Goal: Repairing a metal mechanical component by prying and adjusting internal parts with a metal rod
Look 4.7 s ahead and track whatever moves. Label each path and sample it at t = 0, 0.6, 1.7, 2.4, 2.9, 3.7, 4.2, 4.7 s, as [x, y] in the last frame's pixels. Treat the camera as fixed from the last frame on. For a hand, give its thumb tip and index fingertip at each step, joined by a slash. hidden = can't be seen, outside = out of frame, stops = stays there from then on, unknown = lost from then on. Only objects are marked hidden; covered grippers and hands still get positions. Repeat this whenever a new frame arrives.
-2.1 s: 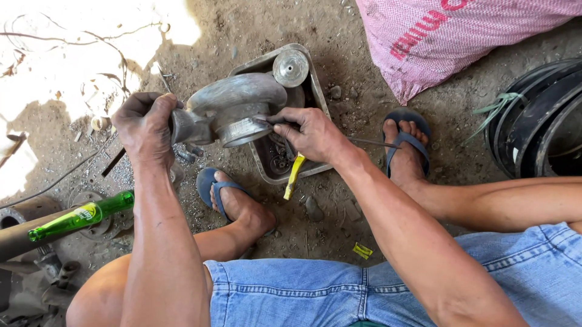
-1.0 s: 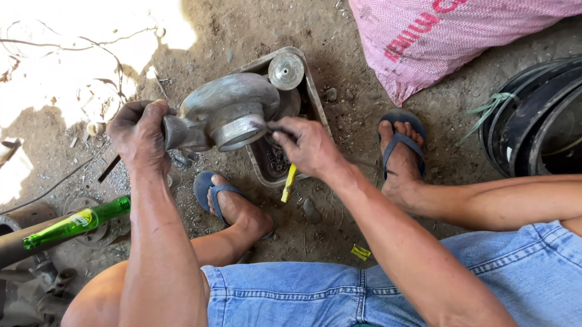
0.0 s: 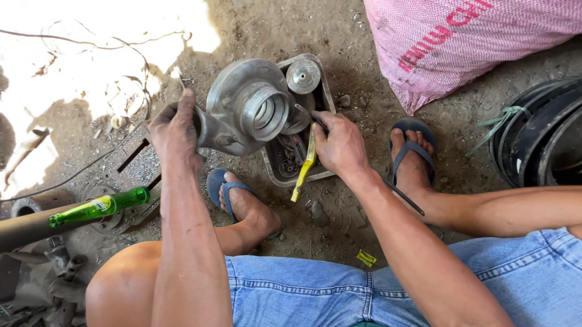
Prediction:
gray metal turbocharger housing: [246, 105] [242, 110] [259, 114] [262, 113] [263, 113] [261, 108] [261, 111] [261, 115]
long thin hacksaw blade: [358, 161] [343, 167] hidden hidden [298, 170] [309, 152] [302, 165] [295, 178]
left hand: [189, 95]/[190, 106] [184, 96]/[201, 113] [223, 98]/[237, 103] [219, 97]/[237, 102] [219, 103]/[232, 108] [197, 100]/[231, 91] [237, 94]/[228, 115] [235, 109]/[229, 116]
right hand: [314, 125]/[311, 116] [290, 134]/[283, 122] [284, 154]/[267, 132] [278, 162]/[259, 135] [274, 150]/[259, 135] [283, 140]/[270, 120] [282, 146]/[270, 131] [266, 162]/[252, 146]

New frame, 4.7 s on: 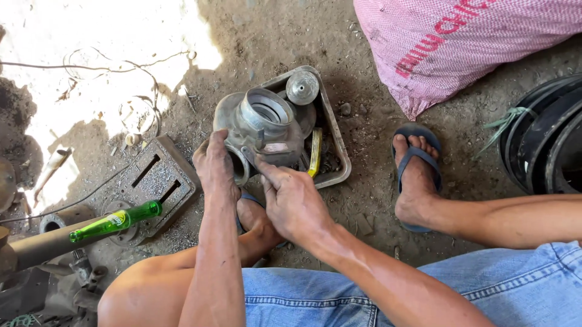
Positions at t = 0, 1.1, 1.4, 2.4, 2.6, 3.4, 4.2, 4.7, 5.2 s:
gray metal turbocharger housing: [258, 130] [257, 135] [256, 137] [247, 120] [247, 125] [252, 127] [259, 125] [260, 125] [248, 128]
long thin hacksaw blade: [291, 191] hidden hidden [326, 199] [304, 196] hidden hidden hidden hidden
left hand: [231, 126]/[229, 132] [220, 139]/[226, 148] [225, 139]/[225, 150] [212, 124]/[217, 120] [209, 138]/[216, 131] [211, 142]/[214, 129] [213, 141]/[219, 127] [218, 139]/[223, 124] [200, 146]/[210, 137]
right hand: [262, 176]/[249, 161] [263, 189]/[247, 171] [259, 191]/[242, 173] [272, 173]/[275, 177] [267, 175]/[270, 181] [274, 209]/[266, 191] [267, 213]/[266, 193] [270, 208]/[270, 192] [259, 201]/[263, 187]

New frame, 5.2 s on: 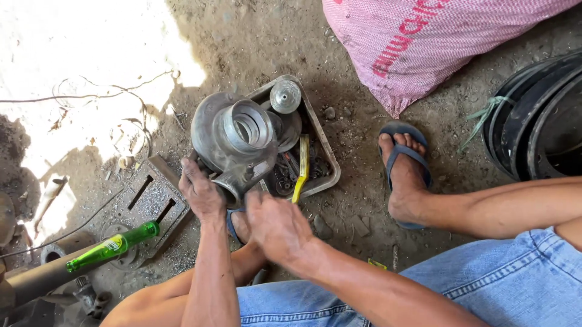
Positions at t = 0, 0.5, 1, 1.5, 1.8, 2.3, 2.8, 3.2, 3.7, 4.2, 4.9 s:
long thin hacksaw blade: hidden [294, 220] [294, 218] [295, 218] [295, 217] [295, 215] [295, 213] [295, 212] [317, 197] [338, 183] [320, 188]
left hand: [186, 164]/[197, 154] [188, 160]/[197, 149] [185, 161]/[200, 151] [187, 165]/[206, 156] [188, 163]/[206, 154] [192, 158]/[209, 158] [204, 146]/[218, 154] [203, 146]/[212, 156] [196, 151]/[207, 164] [192, 141]/[198, 155] [201, 150]/[203, 151]
right hand: [247, 214]/[250, 200] [259, 209]/[259, 195] [261, 207]/[260, 193] [260, 209]/[260, 194] [263, 203]/[260, 189] [254, 208]/[251, 194] [245, 213]/[246, 194] [261, 199]/[260, 182] [270, 194]/[261, 173] [297, 158]/[303, 158] [262, 172]/[266, 169]

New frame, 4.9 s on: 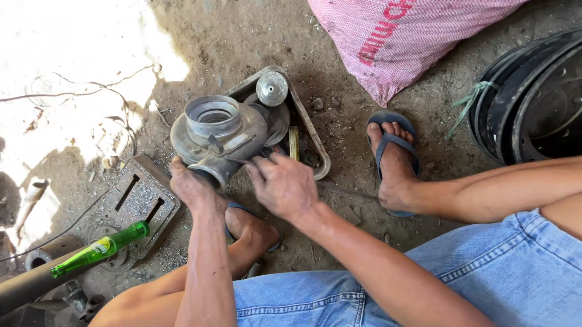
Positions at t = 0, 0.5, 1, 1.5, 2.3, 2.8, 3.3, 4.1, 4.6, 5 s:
gray metal turbocharger housing: [219, 136] [221, 133] [225, 129] [237, 132] [201, 139] [203, 126] [207, 125] [204, 117] stops
long thin hacksaw blade: [309, 182] [300, 184] [322, 149] [361, 152] [333, 189] [317, 210] [302, 206] [308, 212] [303, 201] [297, 196]
left hand: [185, 148]/[188, 149] [187, 148]/[190, 145] [199, 152]/[188, 134] [225, 153]/[222, 148] [193, 128]/[190, 137] [198, 120]/[196, 128] [203, 122]/[203, 130] [204, 114]/[199, 120] [204, 114]/[201, 119] [199, 119]/[196, 125]
right hand: [249, 168]/[254, 165] [262, 165]/[264, 163] [276, 145]/[280, 151] [287, 157]/[285, 155] [305, 125]/[306, 97] [273, 175]/[267, 164] [262, 177]/[258, 162] [259, 186]/[250, 177] [265, 174]/[261, 162] [266, 182]/[259, 171]

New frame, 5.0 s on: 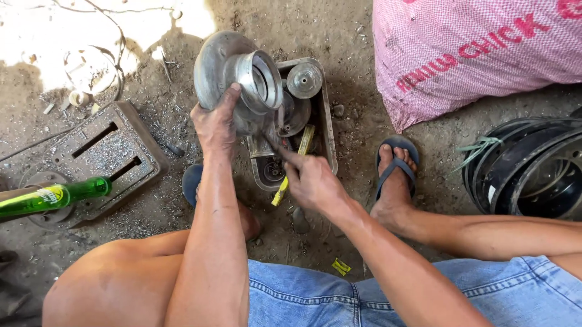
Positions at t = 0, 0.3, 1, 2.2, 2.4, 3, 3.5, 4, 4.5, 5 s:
gray metal turbocharger housing: [239, 85] [239, 85] [237, 93] [243, 88] [246, 89] [246, 87] [252, 96] [250, 96] [248, 89] [249, 89]
long thin hacksaw blade: [318, 195] [315, 195] [291, 183] [306, 198] [303, 193] [335, 156] [360, 126] [386, 113] [376, 124] [374, 137]
left hand: [239, 86]/[225, 91] [244, 83]/[228, 87] [245, 94]/[226, 96] [248, 92]/[226, 92] [252, 96]/[231, 98] [253, 89]/[236, 91] [250, 76]/[246, 80] [249, 76]/[245, 81] [249, 80]/[242, 85] [254, 80]/[247, 84]
right hand: [292, 173]/[283, 160] [291, 167]/[283, 154] [281, 143]/[276, 137] [281, 169]/[276, 160] [281, 147]/[280, 133] [318, 156]/[313, 144] [331, 118]/[334, 104] [311, 110]/[327, 129] [313, 98]/[321, 124] [311, 111]/[321, 133]

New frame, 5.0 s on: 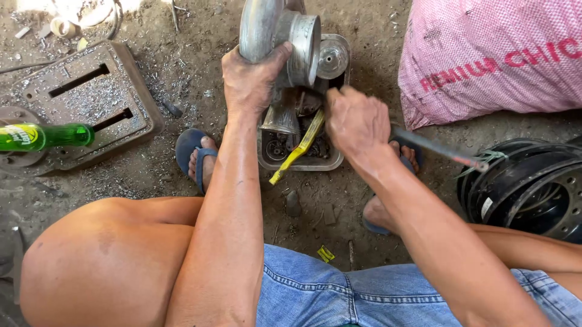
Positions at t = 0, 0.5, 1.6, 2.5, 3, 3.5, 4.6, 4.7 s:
gray metal turbocharger housing: [277, 56] [279, 51] [279, 70] [280, 77] [281, 79] [283, 74] [289, 89] [284, 87]
long thin hacksaw blade: [398, 134] [414, 144] [458, 157] [400, 166] [394, 149] [385, 127] [407, 105] [401, 103]
left hand: [288, 46]/[274, 51] [286, 48]/[272, 56] [284, 59]/[272, 74] [242, 18]/[284, 61] [243, 35]/[270, 74] [245, 36]/[272, 83] [304, 25]/[278, 41] [304, 35]/[276, 51]
right hand: [338, 94]/[342, 120] [338, 114]/[337, 119] [383, 119]/[378, 120] [339, 150]/[329, 143] [341, 130]/[339, 123] [329, 105]/[317, 90] [343, 68]/[343, 70] [341, 67]/[340, 70]

